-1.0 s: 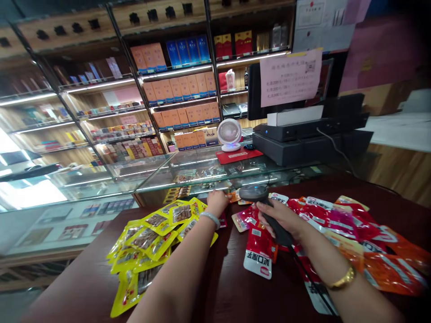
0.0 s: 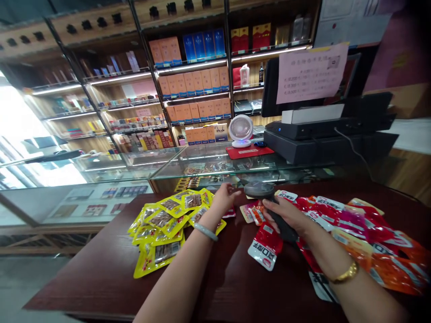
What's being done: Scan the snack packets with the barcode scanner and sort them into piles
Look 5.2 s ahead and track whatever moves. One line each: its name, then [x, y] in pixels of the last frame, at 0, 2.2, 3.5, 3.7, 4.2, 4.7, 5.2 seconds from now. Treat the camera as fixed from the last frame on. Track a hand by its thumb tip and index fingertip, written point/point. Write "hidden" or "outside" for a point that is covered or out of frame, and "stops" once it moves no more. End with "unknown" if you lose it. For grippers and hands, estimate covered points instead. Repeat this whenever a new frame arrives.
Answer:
gray barcode scanner: [263, 194] [252, 203] [219, 235] [219, 235] [226, 237] [223, 235] [223, 235]
yellow snack packet: hidden hidden [163, 199] [165, 197] [194, 197] [197, 199] [202, 221]
yellow snack packet: hidden [179, 200] [179, 200] [179, 200] [179, 200] [179, 200] [192, 198]
right hand: [260, 200]/[265, 208] [251, 208]/[258, 217] [210, 245]/[216, 250] [209, 248]/[215, 253] [216, 249]/[225, 256] [214, 247]/[220, 254] [216, 246]/[221, 251]

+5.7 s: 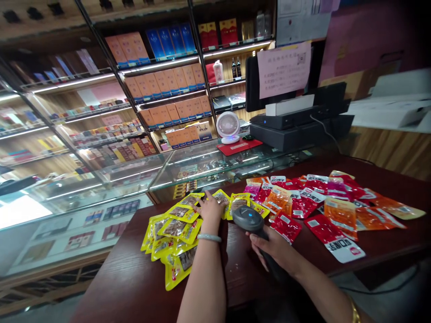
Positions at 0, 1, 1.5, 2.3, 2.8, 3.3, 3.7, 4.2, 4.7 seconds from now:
gray barcode scanner: [251, 223] [256, 212] [243, 224] [239, 235] [259, 226] [253, 237] [252, 231] [266, 223] [257, 235]
yellow snack packet: [222, 201] [222, 193] [257, 210] [257, 210] [257, 210] [257, 210] [257, 210] hidden hidden
yellow snack packet: hidden hidden [191, 202] [204, 195] [247, 194] [266, 193] stops
yellow snack packet: hidden hidden hidden hidden [183, 216] [186, 215] [212, 214] [258, 202] [276, 209]
left hand: [226, 202]/[209, 193] [218, 187]/[215, 184] [220, 194]/[216, 190] [196, 193]/[195, 196] [239, 197]/[237, 195] [179, 209]/[171, 214] [194, 194]/[192, 199] [236, 196]/[235, 193] [171, 229]/[162, 233]
right hand: [250, 234]/[250, 238] [253, 224]/[255, 229] [242, 235]/[244, 239] [236, 254]/[238, 251] [255, 241]/[259, 247] [252, 252]/[256, 254] [251, 248]/[255, 251] [263, 238]/[263, 241] [256, 251]/[258, 253]

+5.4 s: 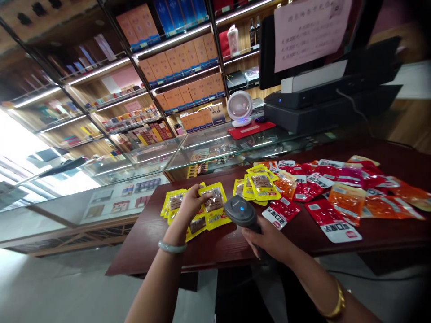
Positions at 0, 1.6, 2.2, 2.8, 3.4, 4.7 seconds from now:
gray barcode scanner: [242, 214] [240, 209] [246, 210] [226, 232] [238, 219] [225, 221]
yellow snack packet: [215, 205] [268, 174] stops
yellow snack packet: [197, 223] [212, 204] [247, 186] stops
large yellow snack packet: [194, 227] [194, 227] [194, 227] [195, 224] [222, 194] [260, 192]
yellow snack packet: hidden [176, 206] [176, 206] [176, 206] [176, 206] [184, 214]
left hand: [211, 194]/[205, 193] [205, 206]/[201, 209] [230, 202]/[225, 191] [197, 228]/[185, 228] [222, 197]/[217, 200] [182, 222]/[176, 217]
right hand: [239, 229]/[245, 231] [236, 220]/[240, 224] [241, 224]/[244, 227] [222, 246]/[227, 245] [234, 234]/[237, 233] [221, 237]/[229, 237]

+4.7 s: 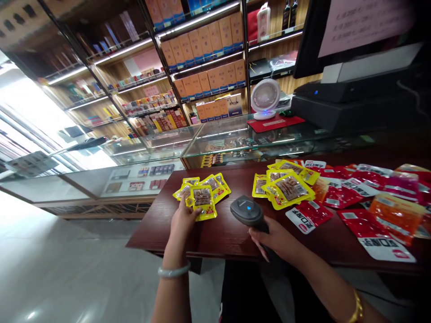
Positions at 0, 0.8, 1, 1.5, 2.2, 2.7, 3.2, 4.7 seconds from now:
gray barcode scanner: [249, 214] [260, 213] [256, 213] [256, 215] [255, 219] [261, 205] [260, 203] [241, 196]
yellow snack packet: [203, 201] [234, 205] [259, 204] [248, 232] stops
yellow snack packet: [213, 187] [213, 187] [213, 187] [217, 198] [222, 213] [249, 211] [243, 213] [243, 213]
yellow snack packet: [222, 184] [222, 184] [222, 184] [222, 184] [222, 184] [222, 184] [220, 186] [223, 198]
yellow snack packet: hidden [192, 196] [192, 196] [192, 196] [192, 196] [192, 196] [192, 196] [180, 193]
left hand: [198, 208]/[192, 203] [231, 212]/[226, 217] [243, 213]/[243, 211] [229, 217]/[227, 200] [218, 213]/[213, 211] [241, 191]/[235, 186] [223, 187]/[209, 182] [203, 185]/[194, 182]
right hand: [246, 230]/[251, 231] [257, 228]/[260, 231] [253, 229]/[259, 235] [253, 229]/[253, 231] [253, 233]/[255, 235] [258, 216]/[262, 221] [257, 214]/[261, 218] [234, 205]/[242, 211]

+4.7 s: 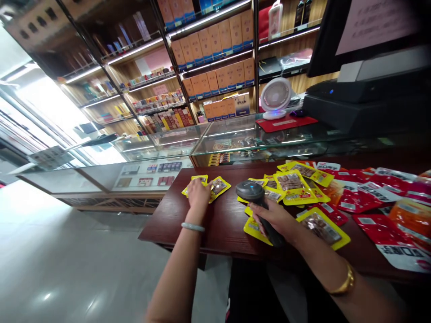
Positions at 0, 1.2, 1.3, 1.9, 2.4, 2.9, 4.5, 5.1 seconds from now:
gray barcode scanner: [253, 195] [249, 183] [251, 184] [245, 189] [258, 186] [253, 190] [274, 201] [284, 201]
yellow snack packet: [192, 189] [242, 179] [246, 178] [256, 182] stops
yellow snack packet: [218, 188] [218, 188] [218, 188] [219, 188] [238, 189] [238, 190] [238, 190] [250, 184]
yellow snack packet: [199, 180] [199, 180] [199, 180] [199, 180] [199, 180] [207, 185] [201, 193] [197, 197]
right hand: [247, 203]/[253, 210] [244, 191]/[250, 197] [245, 190]/[251, 198] [240, 196]/[246, 203] [252, 193]/[259, 203] [249, 200]/[254, 205] [272, 214]/[274, 221] [280, 211]/[282, 219]

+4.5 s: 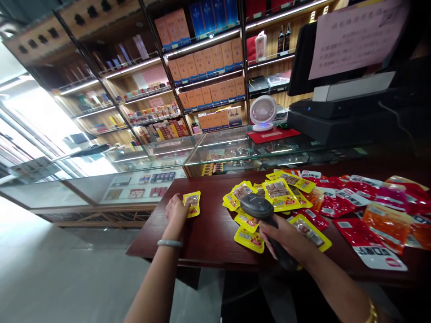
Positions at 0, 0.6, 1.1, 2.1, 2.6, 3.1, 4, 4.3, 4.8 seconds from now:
gray barcode scanner: [259, 209] [269, 209] [259, 209] [272, 204] [269, 210] [269, 209] [264, 212] [267, 212] [277, 214]
yellow snack packet: [246, 222] [246, 222] [246, 222] [246, 222] [246, 222] [246, 222] [246, 222] [246, 222] [237, 208]
yellow snack packet: [231, 203] [231, 203] [231, 203] [231, 203] [231, 203] [238, 196] [217, 195] [211, 195] [211, 195]
yellow snack packet: [244, 191] [244, 191] [244, 191] [238, 197] [206, 196] [205, 195] hidden hidden hidden
yellow snack packet: [242, 192] [238, 193] [215, 197] [195, 200] stops
left hand: [192, 199]/[184, 193] [235, 203]/[225, 195] [212, 204]/[201, 199] [233, 198]/[228, 198] [213, 195]/[203, 189] [235, 200]/[225, 196] unknown
right hand: [256, 221]/[260, 228] [265, 218]/[268, 226] [257, 220]/[262, 229] [269, 216]/[272, 224] [266, 220]/[268, 228] [267, 220]/[269, 227] [261, 223]/[264, 227] [264, 224]/[267, 229] [276, 226]/[277, 232]

